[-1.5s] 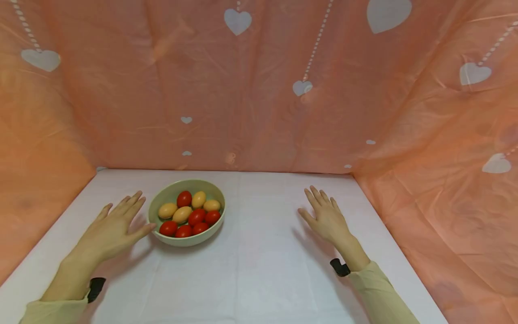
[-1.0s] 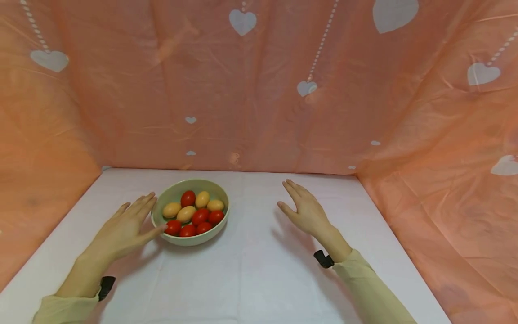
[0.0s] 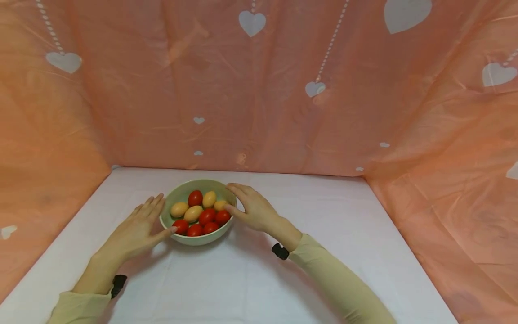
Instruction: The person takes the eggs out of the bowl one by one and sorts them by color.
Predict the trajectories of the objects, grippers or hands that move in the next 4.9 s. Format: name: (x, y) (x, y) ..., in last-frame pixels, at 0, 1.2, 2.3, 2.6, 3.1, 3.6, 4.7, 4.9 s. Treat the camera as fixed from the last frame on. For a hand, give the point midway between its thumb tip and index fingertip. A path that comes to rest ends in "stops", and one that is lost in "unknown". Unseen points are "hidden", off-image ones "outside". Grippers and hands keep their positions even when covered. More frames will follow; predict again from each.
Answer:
tan egg: (193, 213) (193, 213) (192, 215) (191, 215) (190, 209) (201, 199) (253, 190) (254, 192)
right hand: (222, 196) (187, 209) (186, 216) (186, 215) (184, 210) (195, 198) (248, 187) (250, 191)

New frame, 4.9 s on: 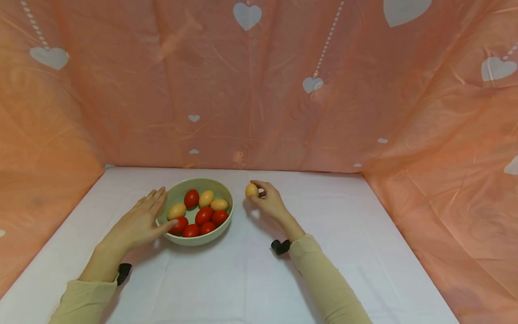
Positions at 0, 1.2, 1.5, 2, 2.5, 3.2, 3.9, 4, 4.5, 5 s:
tan egg: (252, 191) (252, 202) stops
right hand: (247, 190) (247, 199) (248, 198) (248, 197) (237, 185) (203, 189) (197, 194) (196, 196) stops

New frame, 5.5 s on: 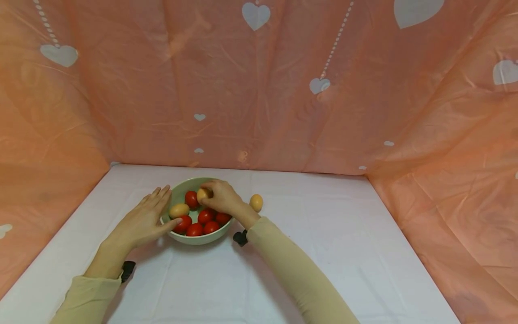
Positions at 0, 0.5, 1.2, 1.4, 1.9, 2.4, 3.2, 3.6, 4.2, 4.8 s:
tan egg: (203, 195) (206, 190) (230, 184) (240, 184) (261, 187) (272, 192) (270, 203) stops
right hand: (197, 193) (200, 189) (224, 183) (235, 183) (256, 185) (268, 190) (264, 200) (265, 200) (264, 196) (244, 189)

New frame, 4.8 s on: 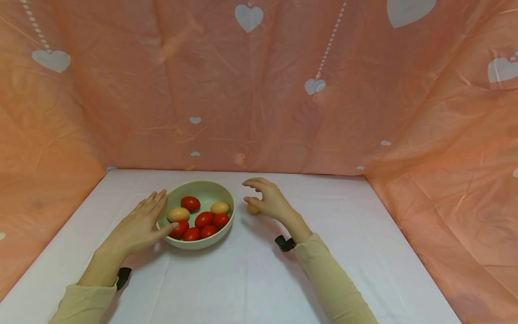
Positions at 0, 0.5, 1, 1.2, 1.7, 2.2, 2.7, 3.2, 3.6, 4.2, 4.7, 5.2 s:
tan egg: (220, 208) (220, 208) (220, 208) (220, 208) (218, 206) (218, 206) (218, 204) (219, 195) (230, 188) (259, 188) (280, 192) (286, 199)
right hand: (241, 192) (220, 197) (212, 205) (208, 210) (209, 212) (209, 213) (210, 206) (214, 197) (226, 190) (255, 189) (276, 192) (283, 199)

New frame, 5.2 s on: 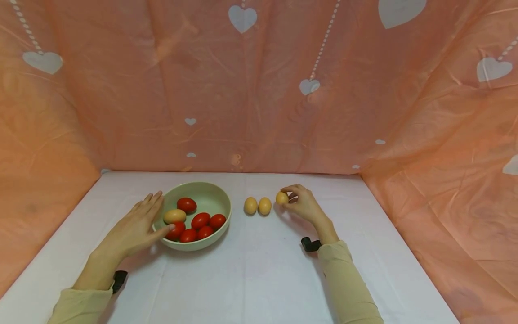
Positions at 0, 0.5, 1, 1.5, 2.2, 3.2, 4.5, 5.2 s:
right hand: (279, 199) (275, 204) (275, 205) (275, 204) (259, 194) (203, 199) (172, 216) (169, 218)

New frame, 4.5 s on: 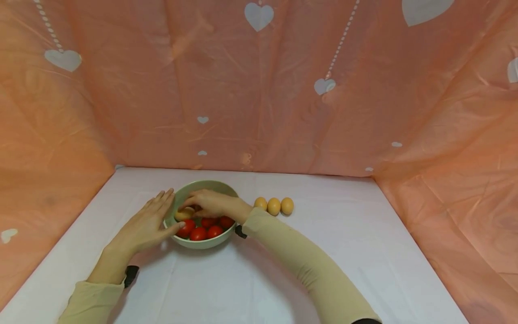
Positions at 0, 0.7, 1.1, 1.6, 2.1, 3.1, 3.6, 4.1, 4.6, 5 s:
tan egg: (185, 214) (184, 214) (184, 214) (190, 208) (203, 193) (260, 185) (289, 188) (303, 194) (301, 205) (301, 206)
right hand: (183, 214) (180, 216) (180, 215) (185, 209) (199, 196) (255, 186) (285, 187) (300, 193) (298, 201) (297, 203)

